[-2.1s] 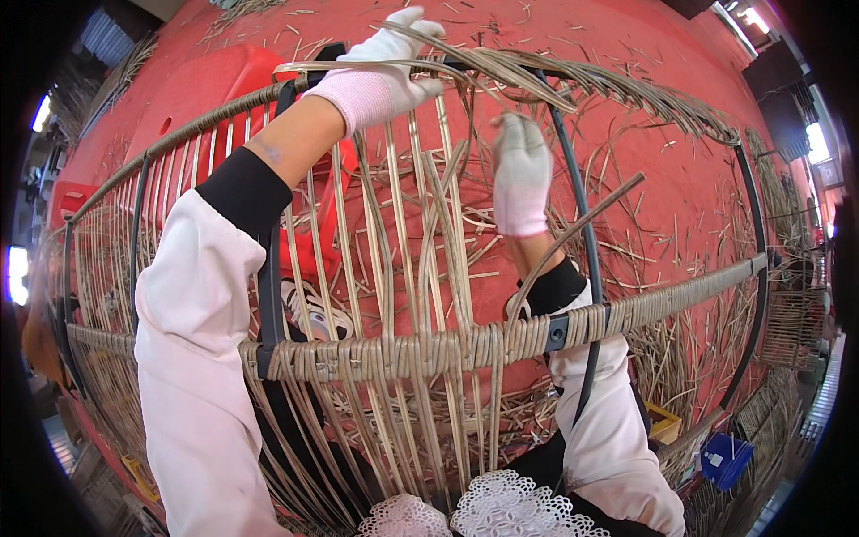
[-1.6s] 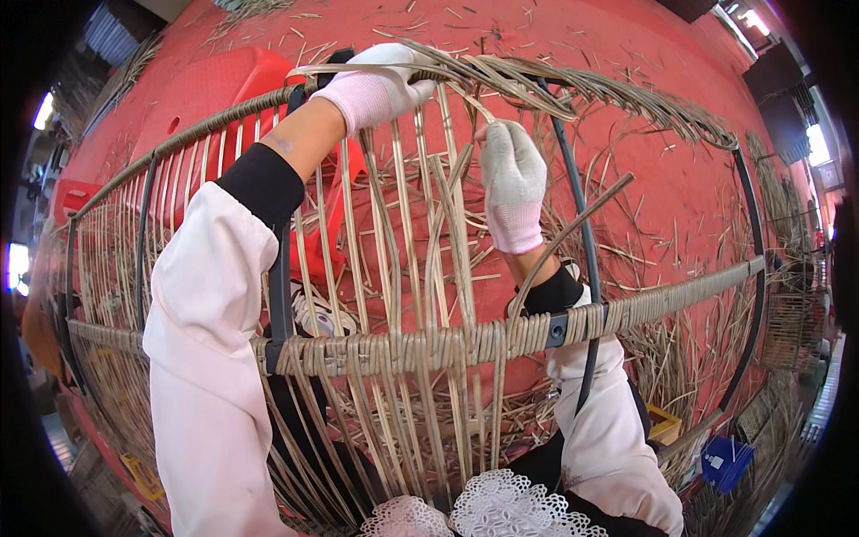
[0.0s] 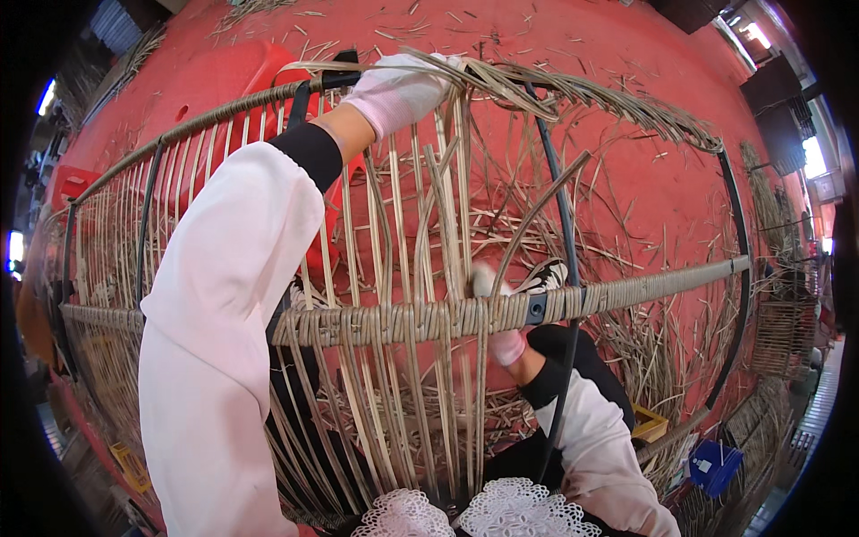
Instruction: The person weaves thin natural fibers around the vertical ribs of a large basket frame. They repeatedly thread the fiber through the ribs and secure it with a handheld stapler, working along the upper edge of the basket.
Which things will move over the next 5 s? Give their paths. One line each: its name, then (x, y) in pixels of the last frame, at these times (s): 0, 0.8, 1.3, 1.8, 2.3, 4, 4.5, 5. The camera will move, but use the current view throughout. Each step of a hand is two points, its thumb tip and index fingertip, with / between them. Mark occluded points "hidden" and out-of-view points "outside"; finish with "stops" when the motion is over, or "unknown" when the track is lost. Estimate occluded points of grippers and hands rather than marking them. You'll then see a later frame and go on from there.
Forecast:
black pneumatic stapler: hidden hidden (638, 493) (638, 493) (638, 493) (638, 493) (640, 444) (658, 416)
tan fiber strand: (464, 175) (463, 118) (482, 372) (475, 420) (484, 472) (513, 427) (499, 420) (507, 422)
left hand: (438, 80)/(444, 72) (435, 52)/(439, 50) outside/(482, 529) (486, 494)/(489, 496) (499, 529)/(511, 536) (515, 316)/(515, 293) (512, 264)/(485, 253) (520, 272)/(491, 270)
right hand: (475, 291)/(468, 299) (477, 143)/(473, 143) (491, 449)/(487, 450) (484, 464)/(478, 460) (504, 529)/(495, 522) (576, 432)/(587, 419) (622, 465)/(631, 456) (659, 444)/(655, 444)

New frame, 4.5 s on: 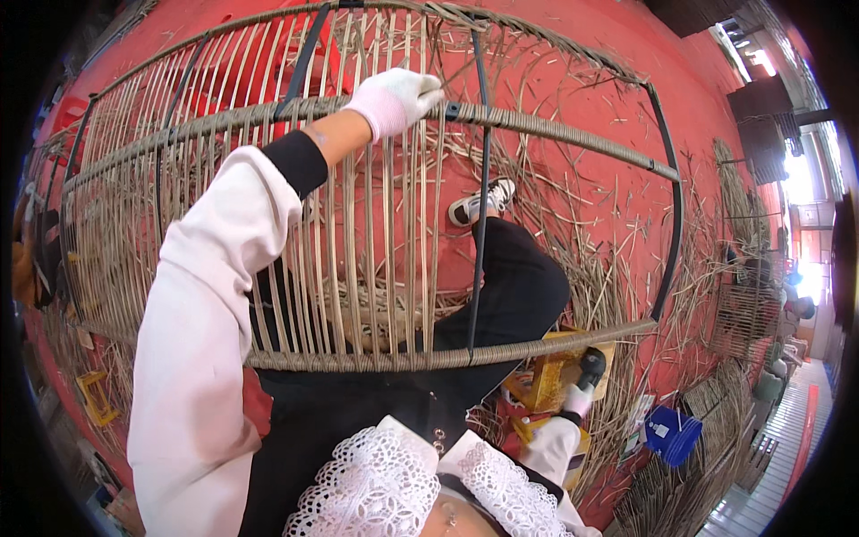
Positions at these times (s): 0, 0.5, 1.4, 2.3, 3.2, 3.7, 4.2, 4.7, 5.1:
black pneumatic stapler: (591, 368) (539, 144) (642, 386) hidden hidden hidden hidden hidden hidden
tan fiber strand: (434, 228) (436, 218) (430, 230) (436, 177) stops
tan fiber strand: hidden hidden hidden (442, 51) (449, 13) (440, 81) (446, 41) (433, 30) (443, 75)
left hand: (443, 95)/(428, 97) (447, 97)/(430, 105) (445, 130)/(428, 106) (429, 15)/(427, 11) (431, 9)/(426, 12) (435, 12)/(436, 7) (437, 9)/(436, 7) (434, 16)/(448, 6) (432, 15)/(438, 12)
right hand: (573, 386)/(582, 380) (555, 181)/(557, 195) (638, 395)/(635, 397) (451, 130)/(454, 116) (428, 25)/(424, 20) (430, 225)/(435, 223) (451, 34)/(439, 33) (444, 29)/(432, 34) (422, 196)/(428, 204)

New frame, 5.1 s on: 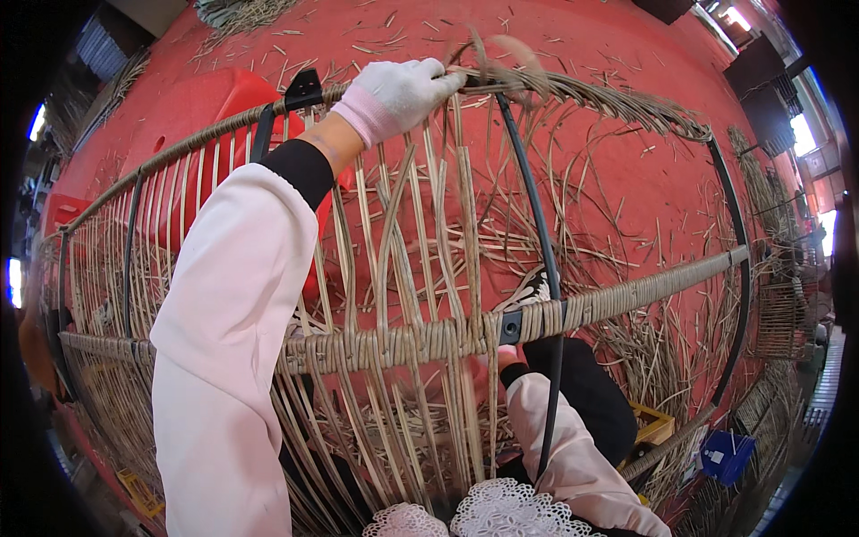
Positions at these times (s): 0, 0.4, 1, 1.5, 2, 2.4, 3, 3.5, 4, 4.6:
black pneumatic stapler: hidden hidden (646, 488) (646, 488) (646, 488) (646, 488) (646, 488) (646, 488) (646, 488) (677, 487)
tan fiber strand: (463, 175) (469, 112) (479, 386) (474, 398) (485, 438) (517, 382) (499, 413) (493, 428) (488, 420) (493, 427)
left hand: (434, 92)/(442, 84) (441, 63)/(441, 66) outside (494, 507)/(499, 506) outside (508, 298)/(473, 269) (519, 338)/(508, 310) (526, 315)/(499, 289) (520, 309)/(524, 281) (534, 282)/(506, 261)
right hand: (459, 321)/(466, 326) (438, 112)/(433, 100) (510, 473)/(506, 475) (494, 483)/(490, 479) (551, 495)/(541, 486) (533, 384)/(524, 363) (492, 255)/(493, 249) (511, 341)/(521, 328) (685, 426)/(693, 410) (670, 496)/(670, 493)

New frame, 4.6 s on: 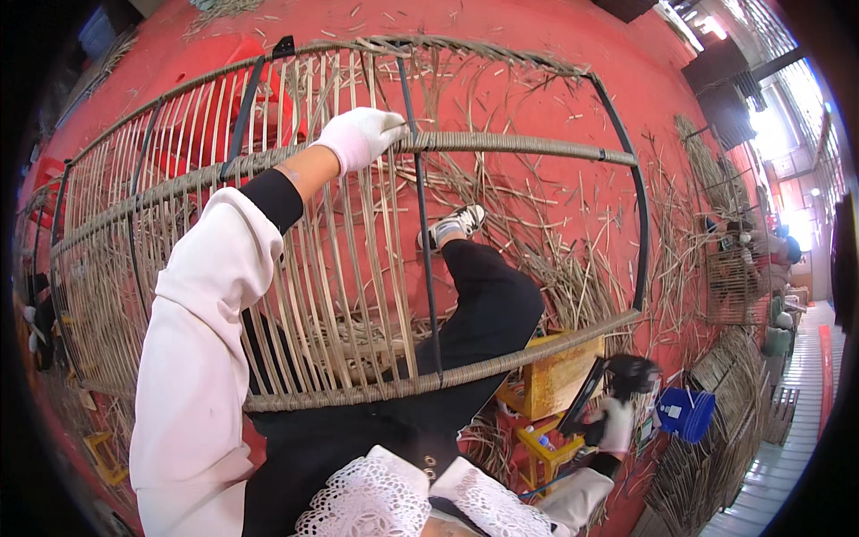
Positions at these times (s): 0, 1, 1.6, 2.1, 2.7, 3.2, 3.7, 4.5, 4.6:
black pneumatic stapler: (613, 388) (438, 124) (603, 367) (585, 381) stops
tan fiber strand: (400, 275) (415, 280) (393, 268) (404, 243) stops
tan fiber strand: hidden hidden hidden hidden (379, 43) (376, 57) (382, 79) (381, 64) (383, 61)
left hand: (407, 131)/(396, 130) (400, 141)/(399, 148) (380, 122)/(380, 123) (361, 54)/(357, 41) (363, 46)/(357, 43) (371, 37)/(371, 35) (378, 47)/(379, 44) stops
right hand: (608, 400)/(607, 397) (454, 162)/(469, 174) (595, 378)/(613, 370) (556, 280)/(565, 262) (369, 55)/(367, 50) (384, 52)/(377, 47) (379, 73)/(374, 71) (386, 71)/(376, 74) (388, 64)/(377, 69)

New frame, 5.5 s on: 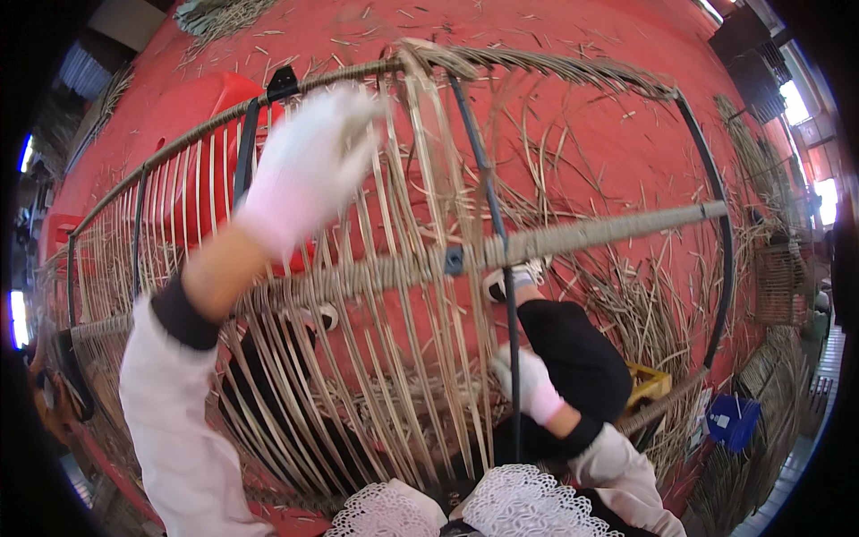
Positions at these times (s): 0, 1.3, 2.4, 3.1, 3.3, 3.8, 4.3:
black pneumatic stapler: (650, 425) (650, 425) (650, 425) (650, 425) (650, 425) (645, 417) (716, 442)
tan fiber strand: (463, 228) (563, 456) (504, 415) (497, 403) (505, 425) (507, 406) (506, 404)
left hand: (373, 131)/(377, 111) (531, 387)/(532, 344) (488, 251)/(467, 223) (503, 255)/(469, 228) (476, 278)/(508, 225) (504, 219)/(474, 201) (500, 213)/(470, 204)
right hand: (495, 366)/(496, 366) (505, 464)/(504, 466) (543, 244)/(537, 229) (487, 297)/(505, 293) (497, 286)/(501, 303) (632, 424)/(647, 420) (718, 462)/(714, 455)

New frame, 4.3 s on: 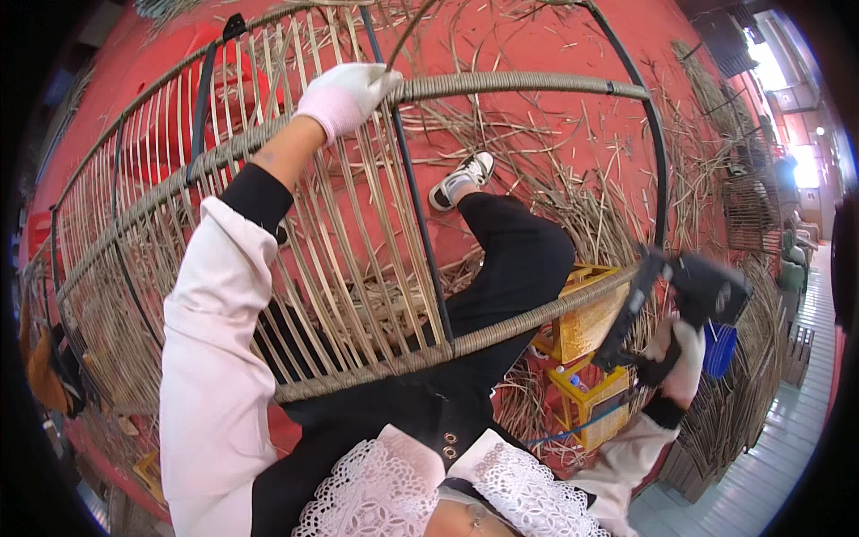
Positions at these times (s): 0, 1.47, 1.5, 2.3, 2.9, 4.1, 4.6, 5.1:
black pneumatic stapler: (675, 303) (609, 310) (609, 307) hidden hidden hidden hidden hidden
tan fiber strand: (419, 228) (412, 216) (409, 214) (385, 102) stops
tan fiber strand: hidden hidden hidden outside (358, 16) (366, 65) (354, 21) (359, 13)
left hand: (400, 78)/(383, 83) (356, 72)/(352, 73) (355, 70)/(351, 71) outside outside outside outside outside
right hand: (683, 323)/(676, 317) (603, 311)/(625, 303) (603, 311)/(627, 302) (356, 13)/(352, 10) (362, 20)/(355, 16) (370, 51)/(364, 55) (361, 18)/(356, 24) (368, 20)/(355, 17)

